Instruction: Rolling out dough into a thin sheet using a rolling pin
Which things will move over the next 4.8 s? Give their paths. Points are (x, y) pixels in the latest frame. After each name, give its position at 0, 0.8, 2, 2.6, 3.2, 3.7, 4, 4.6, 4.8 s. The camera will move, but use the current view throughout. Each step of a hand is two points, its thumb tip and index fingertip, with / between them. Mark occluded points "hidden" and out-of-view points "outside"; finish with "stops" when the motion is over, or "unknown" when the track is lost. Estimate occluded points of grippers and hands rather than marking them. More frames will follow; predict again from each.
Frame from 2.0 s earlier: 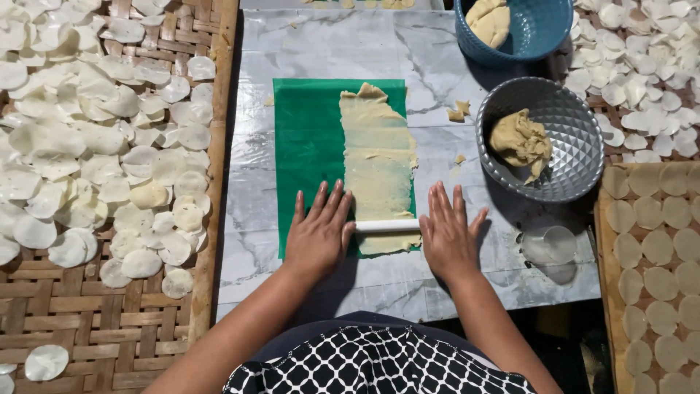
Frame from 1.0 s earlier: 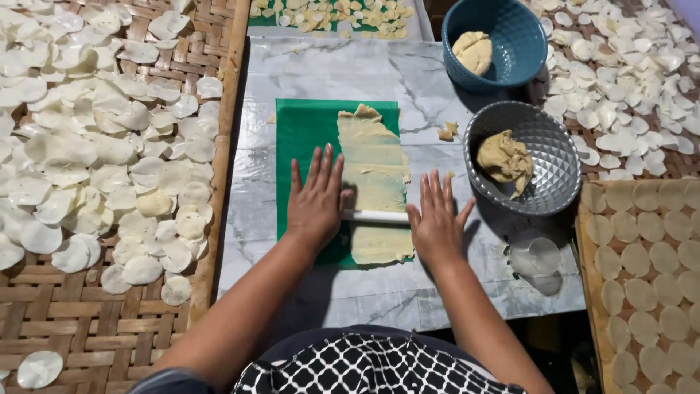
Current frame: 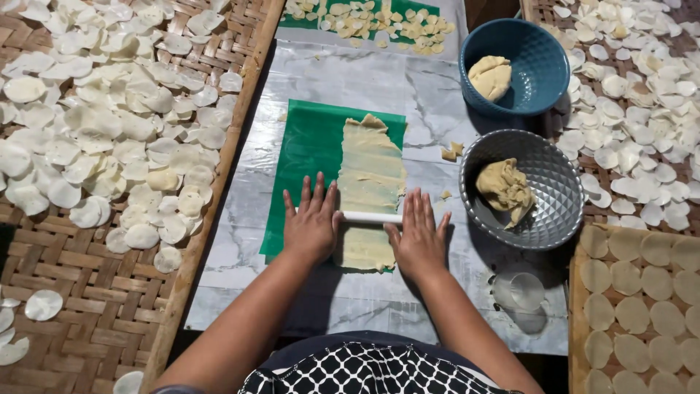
white rolling pin: (372, 218) (367, 182) (372, 157) (373, 153) (372, 146) (376, 141) (378, 139) (376, 140) (373, 136)
left hand: (339, 214)/(333, 184) (347, 169)/(335, 135) (348, 140)/(339, 113) (338, 158)/(341, 131) (336, 142)/(339, 125) (352, 118)/(343, 93) (345, 123)/(341, 99) (348, 113)/(343, 91) (351, 104)/(346, 81)
right hand: (386, 221)/(408, 196) (382, 178)/(403, 152) (384, 163)/(410, 139) (397, 176)/(402, 152) (392, 168)/(403, 143) (391, 143)/(413, 122) (390, 149)/(414, 126) (395, 139)/(416, 124) (376, 121)/(379, 114)

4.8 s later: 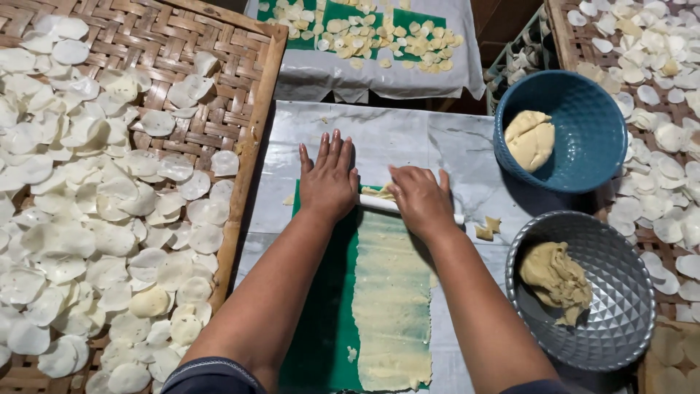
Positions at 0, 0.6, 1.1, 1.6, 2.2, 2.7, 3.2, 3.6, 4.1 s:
white rolling pin: (385, 205) (392, 224) (395, 222) (393, 213) (394, 197) (392, 193) (391, 202) (388, 188) (389, 192)
left hand: (356, 170)/(348, 140) (351, 208)/(348, 176) (353, 198)/(346, 169) (350, 172)/(334, 144) (352, 183)/(340, 156) (351, 180)/(340, 156) (349, 189)/(337, 163) (348, 160)/(335, 139) (344, 157)/(328, 135)
right hand: (388, 189)/(389, 176) (424, 193)/(432, 180) (428, 234)/(445, 211) (422, 215)/(448, 191) (434, 213)/(436, 187) (417, 202)/(439, 175) (438, 218)/(430, 190) (412, 187)/(434, 167) (432, 208)/(430, 193)

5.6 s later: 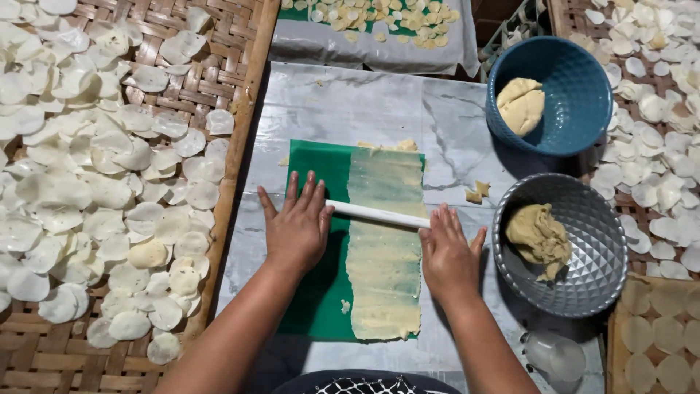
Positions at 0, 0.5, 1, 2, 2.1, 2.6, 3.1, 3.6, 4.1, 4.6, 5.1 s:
white rolling pin: (378, 214) (374, 243) (376, 253) (378, 333) (378, 338) (384, 335) (376, 354) (436, 309) (453, 311) stops
left hand: (333, 209)/(322, 184) (338, 247)/(329, 211) (342, 229)/(329, 197) (330, 357)/(324, 320) (321, 362)/(326, 332) (314, 338)/(295, 297) (317, 330)/(308, 298) (316, 333)/(306, 301) (317, 331)/(307, 299) (317, 332)/(305, 299) (316, 333)/(300, 301)
right hand: (420, 231)/(433, 214) (402, 261)/(420, 228) (404, 244)/(421, 216) (407, 360)/(419, 319) (412, 361)/(416, 332) (428, 371)/(431, 353) (420, 379)/(417, 365) (453, 359)/(464, 355) (526, 297)/(540, 282) (558, 196)/(566, 176) (512, 140)/(530, 110)

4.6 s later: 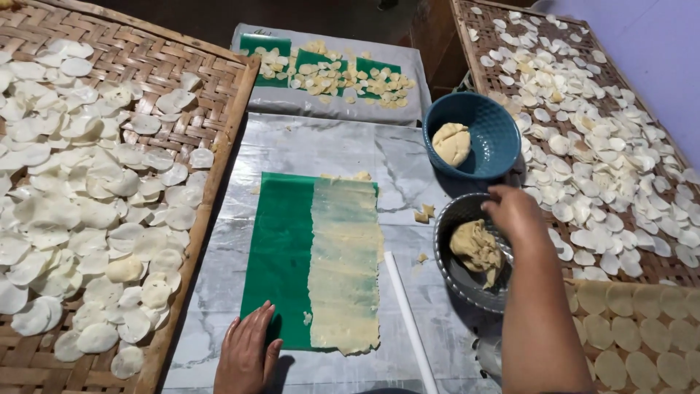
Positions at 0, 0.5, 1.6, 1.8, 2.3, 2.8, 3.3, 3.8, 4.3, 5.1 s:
white rolling pin: (409, 323) (409, 323) (409, 323) (409, 323) (409, 323) (409, 323) (409, 323) (409, 323) (409, 323) (412, 302)
pale dough lump: (451, 143) (451, 147) (450, 156) (448, 160) (453, 159) (463, 155) (472, 167) stops
small pale dough piece: hidden hidden hidden hidden hidden (492, 143) (511, 135) (293, 273) (279, 312) (302, 273)
left hand: (281, 341)/(270, 309) (281, 347)/(267, 316) (279, 343)/(266, 313) (279, 342)/(268, 313) (281, 342)/(269, 312) (280, 342)/(269, 312) (280, 343)/(266, 310) (248, 258)/(286, 230) (245, 284)/(263, 251) (310, 275)/(290, 258)
right hand: (486, 207)/(492, 192) (452, 171)/(463, 147) (459, 183)/(464, 166) (468, 180)/(465, 166) (466, 180)/(468, 160) (487, 150)/(492, 141) (520, 146)/(519, 132) (301, 287)/(310, 272) (285, 314)/(283, 274) (415, 335)/(430, 311)

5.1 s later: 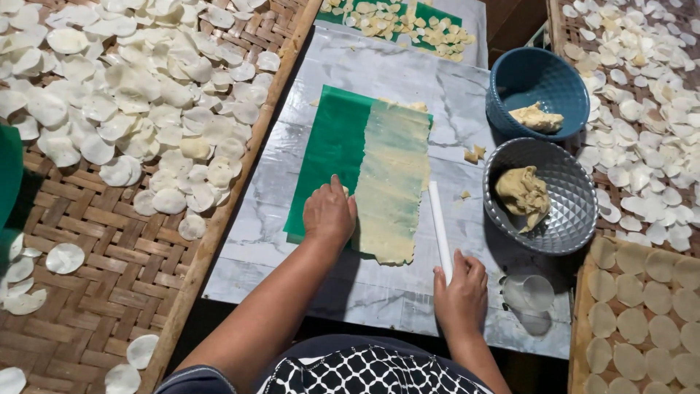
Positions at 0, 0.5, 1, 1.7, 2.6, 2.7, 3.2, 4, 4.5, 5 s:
white rolling pin: (443, 241) (446, 245) (358, 211) (354, 222) (350, 209) (352, 206) (357, 226) (356, 210) (360, 201) (355, 198)
small pale dough piece: (346, 193) (345, 204) (345, 215) stops
left hand: (350, 199)/(334, 180) (380, 214)/(365, 173) (336, 173)/(321, 139) (329, 203)/(328, 175) (328, 178)/(324, 153) (333, 168)/(326, 143) (322, 213)/(320, 186) (337, 188)/(332, 161) (334, 185)/(337, 162) (336, 170)/(333, 149)
right hand: (439, 272)/(458, 253) (446, 286)/(453, 271) (383, 225)/(378, 210) (367, 241)/(389, 211) (372, 208)/(393, 190) (376, 196)/(399, 178) (367, 242)/(389, 217) (375, 215)/(395, 191) (385, 221)/(384, 201) (376, 190)/(397, 172)

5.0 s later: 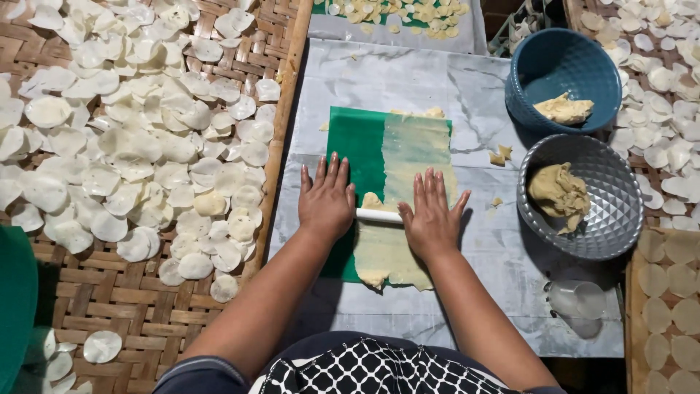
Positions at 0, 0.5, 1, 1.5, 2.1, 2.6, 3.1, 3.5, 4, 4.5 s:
white rolling pin: (380, 216) (381, 236) (382, 218) (384, 208) (383, 188) (381, 198) (383, 189) (386, 168) (384, 178) (378, 169)
left hand: (353, 187)/(346, 162) (351, 230)/(350, 197) (354, 216)/(353, 185) (358, 195)/(352, 165) (360, 152)/(346, 128) (354, 186)/(346, 156) (359, 187)/(356, 157) (367, 140)/(354, 114) (350, 175)/(356, 161) (358, 144)/(350, 120)
right hand: (400, 202)/(419, 176) (410, 249)/(404, 229) (400, 236)/(412, 205) (398, 213)/(413, 181) (400, 162)/(416, 136) (405, 213)/(403, 194) (400, 211)/(410, 183) (405, 148)/(422, 128) (413, 195)/(406, 177) (395, 158)/(409, 134)

